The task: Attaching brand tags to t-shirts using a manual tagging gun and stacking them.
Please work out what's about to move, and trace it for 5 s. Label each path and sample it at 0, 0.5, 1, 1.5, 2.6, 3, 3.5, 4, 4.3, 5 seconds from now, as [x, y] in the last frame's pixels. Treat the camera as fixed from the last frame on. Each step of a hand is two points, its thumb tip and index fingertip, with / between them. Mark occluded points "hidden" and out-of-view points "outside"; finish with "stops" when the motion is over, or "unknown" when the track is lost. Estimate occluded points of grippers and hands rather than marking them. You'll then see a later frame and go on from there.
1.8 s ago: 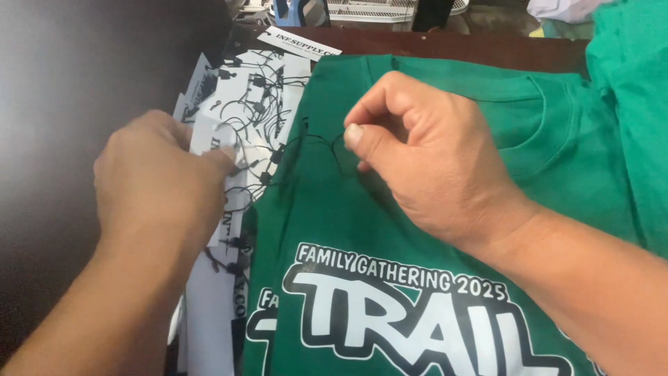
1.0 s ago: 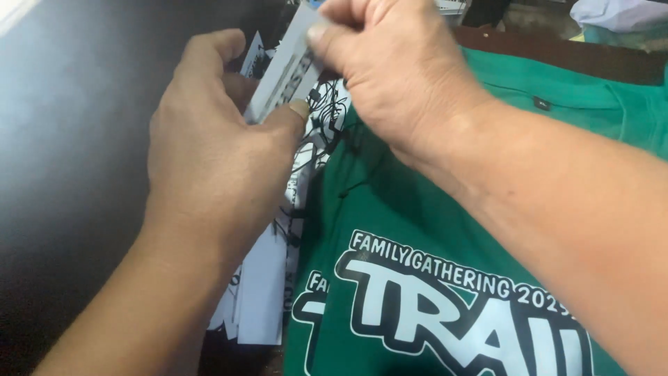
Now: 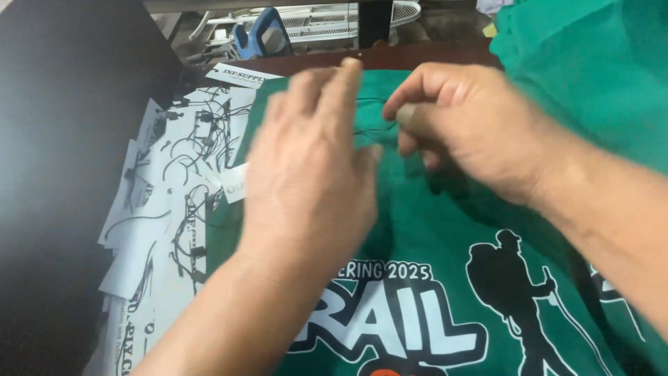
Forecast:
white paper brand tag: [237, 183] [248, 181] [227, 183] [254, 186] [249, 186] [256, 184] stops
black tag string with snap lock: [376, 115] [385, 154] [375, 156] hidden [372, 98] [380, 100] [386, 105] [389, 107] [388, 106] [386, 102]
left hand: [374, 146]/[347, 58] [355, 143]/[350, 157] [309, 151]/[306, 166] [403, 141]/[411, 119] [359, 93]/[356, 102] [364, 98]/[364, 107] [377, 112]/[374, 115] [377, 103]/[377, 115] [377, 104]/[374, 111] [376, 110]/[375, 117]
right hand: [396, 114]/[387, 117] [423, 165]/[412, 167] [437, 162]/[424, 152] [399, 102]/[410, 107] [416, 105]/[412, 94] [394, 106]/[400, 103] [400, 98]/[404, 101] [402, 113]/[397, 105] [392, 102]/[401, 103] [402, 85]/[400, 84]

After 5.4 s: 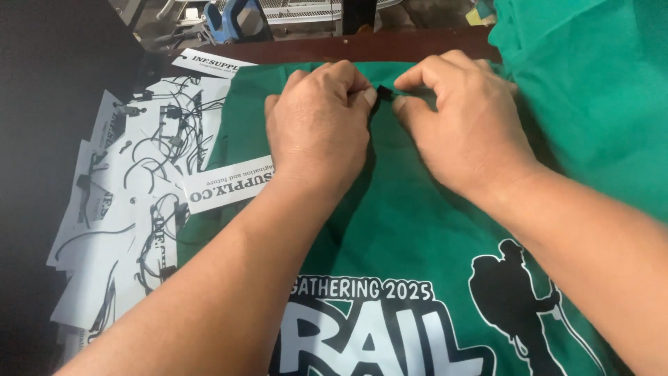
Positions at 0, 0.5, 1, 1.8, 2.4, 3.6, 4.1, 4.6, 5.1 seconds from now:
white paper brand tag: [233, 183] [231, 184] [221, 187] [212, 184] [217, 184] [229, 184] stops
left hand: [366, 95]/[363, 109] [356, 77]/[354, 92] [356, 72]/[355, 89] [379, 95]/[364, 111] [353, 71]/[345, 92] [355, 73]/[354, 93] stops
right hand: [400, 102]/[402, 92] [405, 88]/[410, 99] [400, 92]/[403, 72] [386, 101]/[399, 115] [388, 103]/[387, 100] [405, 90]/[409, 98] [407, 89]/[410, 99] stops

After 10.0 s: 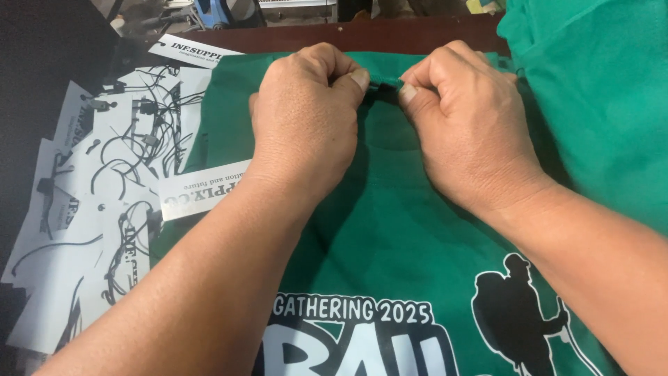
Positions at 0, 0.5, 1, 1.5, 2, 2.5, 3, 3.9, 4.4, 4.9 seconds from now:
white paper brand tag: [206, 189] [206, 189] [205, 188] [207, 188] [198, 188] [190, 187] [204, 188] [215, 188] [207, 189] [209, 190]
left hand: [358, 73]/[357, 97] [358, 71]/[357, 97] [362, 72]/[360, 100] [368, 77]/[370, 93] [358, 36]/[354, 90] [357, 89]/[358, 100] [363, 88]/[364, 96] [365, 87]/[366, 104] [356, 73]/[353, 99] [364, 80]/[364, 101]
right hand: [411, 87]/[414, 101] [407, 102]/[407, 98] [397, 89]/[407, 96] [392, 87]/[406, 96] [394, 87]/[403, 97] [395, 89]/[404, 97] [407, 78]/[408, 95] stops

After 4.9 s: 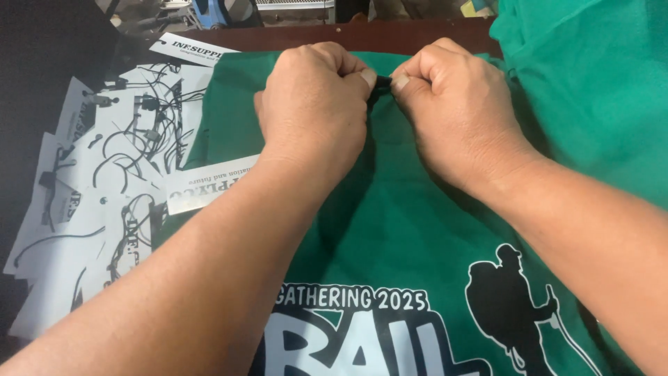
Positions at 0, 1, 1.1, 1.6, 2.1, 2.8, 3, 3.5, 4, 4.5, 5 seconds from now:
white paper brand tag: [211, 184] [193, 183] [196, 182] [186, 182] [201, 184] [191, 186] [202, 186] [202, 187] [210, 187] stops
black tag string with snap lock: [380, 87] [381, 85] [386, 81] [384, 67] [381, 81] [369, 85] [373, 86] stops
left hand: [363, 78]/[363, 98] [364, 84]/[364, 86] [378, 82]/[378, 83] [369, 68]/[373, 74] [366, 76]/[365, 90] [361, 100]/[353, 96] [355, 89]/[356, 103] [362, 84]/[364, 97] [366, 86]/[369, 98] [365, 84]/[363, 95] [366, 83]/[365, 102]
right hand: [404, 77]/[404, 94] [397, 78]/[400, 90] [395, 79]/[396, 87] [388, 79]/[393, 76] [388, 88]/[389, 92] [394, 92]/[391, 96] [393, 92]/[390, 97] [395, 92]/[391, 96] [392, 94]/[391, 93] [391, 94]/[391, 94] [391, 90]/[397, 95]

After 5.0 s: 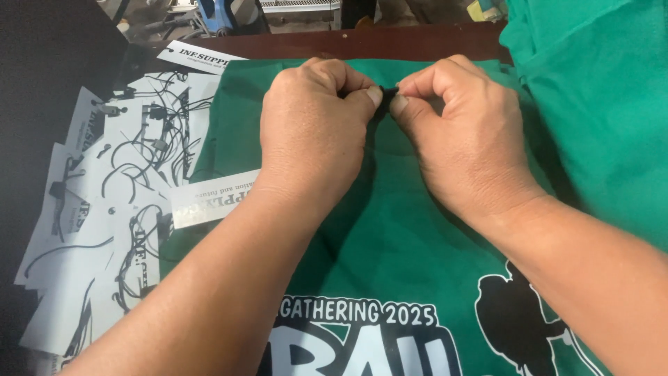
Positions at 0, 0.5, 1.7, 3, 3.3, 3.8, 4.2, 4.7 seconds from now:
black tag string with snap lock: [383, 96] [390, 99] [393, 97] [380, 103] [384, 102] [393, 97] [392, 92] [391, 85]
left hand: [373, 92]/[372, 111] [375, 94]/[378, 111] [380, 94]/[387, 111] [362, 91]/[372, 98] [369, 94]/[368, 109] [377, 90]/[377, 113] [384, 95]/[386, 105] [378, 76]/[377, 90]
right hand: [399, 99]/[404, 105] [399, 99]/[403, 106] [408, 107]/[403, 100] [405, 98]/[402, 100] [406, 99]/[404, 103] [402, 98]/[402, 103] [401, 100]/[402, 104] [405, 103]/[406, 90]

